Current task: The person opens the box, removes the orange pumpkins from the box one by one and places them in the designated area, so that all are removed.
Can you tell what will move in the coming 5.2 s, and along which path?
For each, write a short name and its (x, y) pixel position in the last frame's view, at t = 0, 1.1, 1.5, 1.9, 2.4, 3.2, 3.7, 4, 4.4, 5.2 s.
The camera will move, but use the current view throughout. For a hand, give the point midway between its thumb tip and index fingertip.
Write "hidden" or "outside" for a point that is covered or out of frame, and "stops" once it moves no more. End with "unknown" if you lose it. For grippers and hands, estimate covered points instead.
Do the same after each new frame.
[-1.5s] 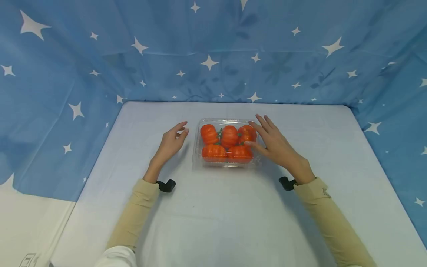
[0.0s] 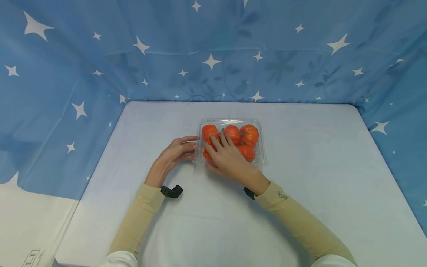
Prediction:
clear plastic clamshell box: (230, 142) (228, 142) (229, 142) (229, 142) (229, 141) (227, 142) (227, 141) (225, 141) (224, 140) (221, 145)
right hand: (208, 154) (218, 154) (228, 157) (237, 156) (254, 149) (260, 148) (262, 130) (261, 117) (256, 114) (253, 113)

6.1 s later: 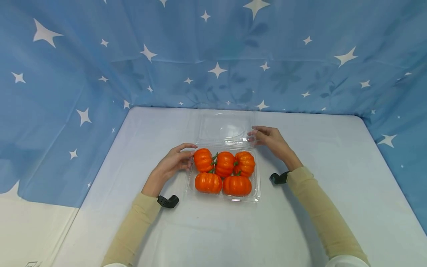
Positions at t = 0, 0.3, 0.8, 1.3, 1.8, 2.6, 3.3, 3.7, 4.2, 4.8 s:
small orange pumpkin: (244, 163) (244, 163) (244, 163) (244, 163) (244, 163) (244, 163) (244, 163) (245, 161) (252, 158) (260, 153)
right hand: (256, 129) (255, 131) (255, 132) (259, 136) (260, 145) (247, 163) (247, 163) (248, 162) (259, 159) (270, 154)

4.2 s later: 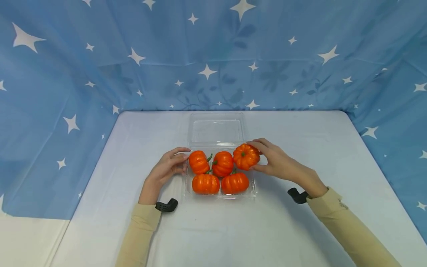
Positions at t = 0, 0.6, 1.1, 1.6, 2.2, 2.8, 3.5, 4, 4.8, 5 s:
small orange pumpkin: (246, 156) (253, 151) (262, 139) (265, 134) stops
right hand: (252, 157) (263, 152) (273, 141) (275, 136) (273, 134) (275, 133) (257, 144) (236, 159) (229, 162) (228, 161)

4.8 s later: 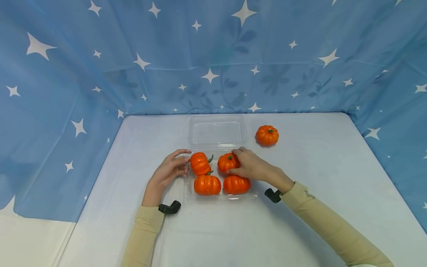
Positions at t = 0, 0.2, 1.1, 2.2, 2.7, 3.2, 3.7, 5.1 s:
small orange pumpkin: (229, 163) (229, 162) (234, 157) (278, 153) (292, 146) (291, 141) stops
right hand: (232, 164) (232, 163) (239, 158) (285, 156) (300, 149) (300, 144) (297, 141) (284, 142)

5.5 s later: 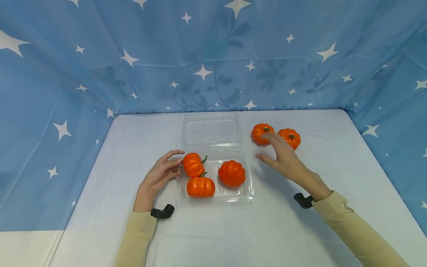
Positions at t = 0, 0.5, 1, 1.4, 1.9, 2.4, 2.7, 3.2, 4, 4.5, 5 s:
small orange pumpkin: (232, 174) (230, 167) (225, 170) (219, 171) (215, 171) (216, 170) (221, 169) (222, 168) (222, 166) (230, 163) (245, 158)
right hand: (263, 148) (243, 160) (234, 166) (226, 167) (220, 172) (219, 170) (220, 170) (224, 167) (224, 166) (232, 164) (248, 159)

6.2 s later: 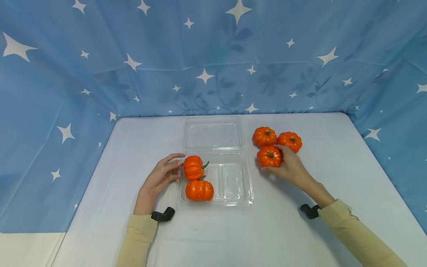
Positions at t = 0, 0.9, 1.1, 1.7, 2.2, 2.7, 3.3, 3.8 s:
right hand: (274, 158) (272, 156) (272, 155) (269, 148) (241, 158) (223, 162) (208, 163) (199, 172)

